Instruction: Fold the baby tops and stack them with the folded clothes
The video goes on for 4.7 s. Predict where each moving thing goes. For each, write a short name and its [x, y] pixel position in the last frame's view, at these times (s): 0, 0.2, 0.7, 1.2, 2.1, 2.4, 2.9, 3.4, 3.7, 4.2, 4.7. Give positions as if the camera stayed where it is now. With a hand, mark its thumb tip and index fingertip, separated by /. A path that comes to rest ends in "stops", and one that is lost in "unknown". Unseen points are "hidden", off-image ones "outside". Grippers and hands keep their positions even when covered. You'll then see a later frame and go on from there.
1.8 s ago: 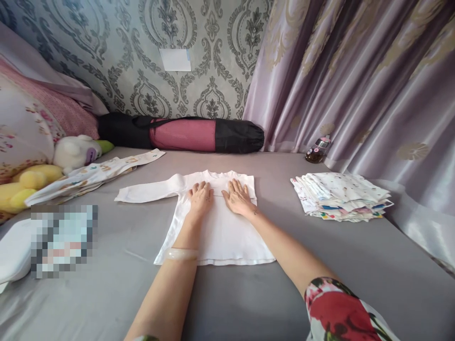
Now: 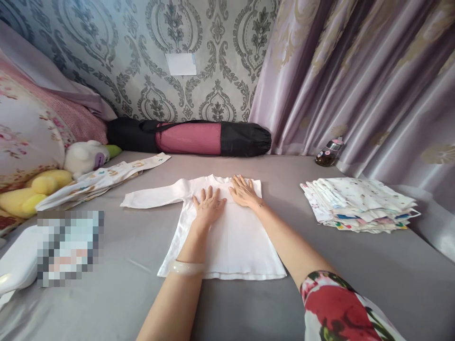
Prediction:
left hand: [225, 199]/[219, 190] [222, 196]/[218, 188] [153, 191]/[144, 193] [152, 190]/[152, 189] [164, 168]/[165, 162] [193, 169]/[195, 162] [224, 185]/[226, 183] [191, 194]/[195, 189] [187, 194]/[186, 187] [186, 193]/[186, 195] [186, 186]/[185, 195]
right hand: [230, 188]/[231, 179] [230, 188]/[231, 179] [193, 194]/[190, 188] [190, 190]/[189, 188] [185, 191]/[190, 182] [226, 179]/[220, 180] [253, 180]/[234, 181] [236, 190]/[238, 177] [241, 191]/[234, 183] [242, 193]/[237, 187] [240, 194]/[236, 190]

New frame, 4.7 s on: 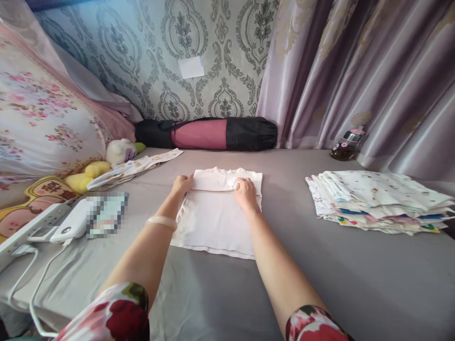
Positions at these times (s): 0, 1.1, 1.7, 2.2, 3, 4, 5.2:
left hand: [192, 176]/[192, 185] [224, 185]/[225, 179] [209, 179]/[204, 173] [197, 175]/[194, 171] [192, 177]/[193, 175] [207, 198]/[204, 188] [182, 230]/[190, 226]
right hand: [240, 185]/[237, 182] [226, 188]/[226, 180] stops

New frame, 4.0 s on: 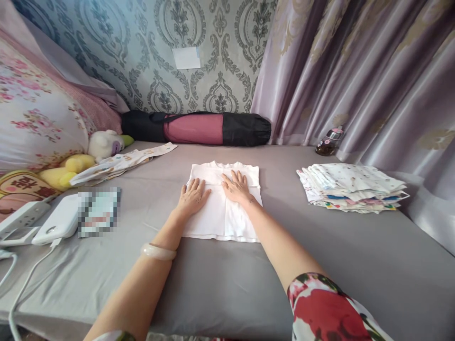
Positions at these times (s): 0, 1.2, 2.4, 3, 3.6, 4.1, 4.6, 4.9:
white long-sleeved baby top: [221, 201] [223, 200] [225, 190] [225, 184] [224, 177] stops
left hand: [209, 190]/[204, 181] [191, 220]/[196, 217] [183, 182]/[190, 187] [191, 175]/[192, 176] [196, 164]/[197, 165] [198, 167]/[199, 167] [199, 169]/[197, 167] [206, 170]/[203, 164]
right hand: [223, 182]/[223, 175] [234, 262]/[211, 245] [262, 215]/[252, 211] [260, 180]/[259, 186] [255, 168]/[257, 170] stops

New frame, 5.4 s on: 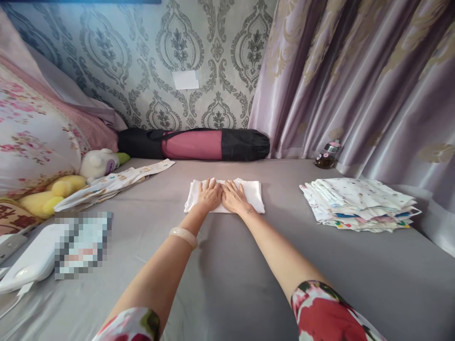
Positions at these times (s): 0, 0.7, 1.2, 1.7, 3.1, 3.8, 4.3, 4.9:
left hand: [221, 191]/[221, 186] [217, 189]/[212, 187] [206, 192]/[202, 188] [204, 193]/[200, 187] [215, 192]/[212, 186] [222, 196]/[221, 188] [225, 199]/[225, 191] [197, 206]/[193, 198]
right hand: [223, 193]/[221, 185] [228, 191]/[231, 184] [239, 191]/[245, 185] [246, 192]/[250, 185] [233, 190]/[235, 184] [230, 193]/[227, 185] [228, 197]/[224, 190] [216, 192]/[218, 186]

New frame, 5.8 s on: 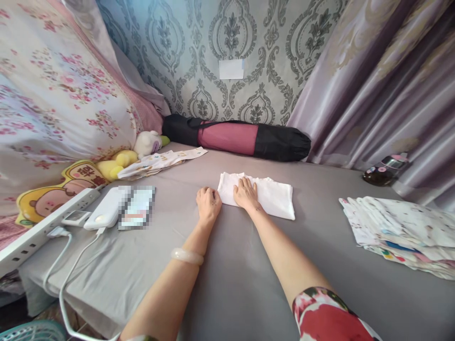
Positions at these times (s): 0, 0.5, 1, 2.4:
left hand: [215, 193]/[216, 193] [212, 195]/[216, 192] [209, 193]/[213, 189] [231, 198]/[231, 189]
right hand: [235, 186]/[239, 179] [225, 185]/[228, 178] [217, 183]/[220, 175] [237, 184]/[237, 177]

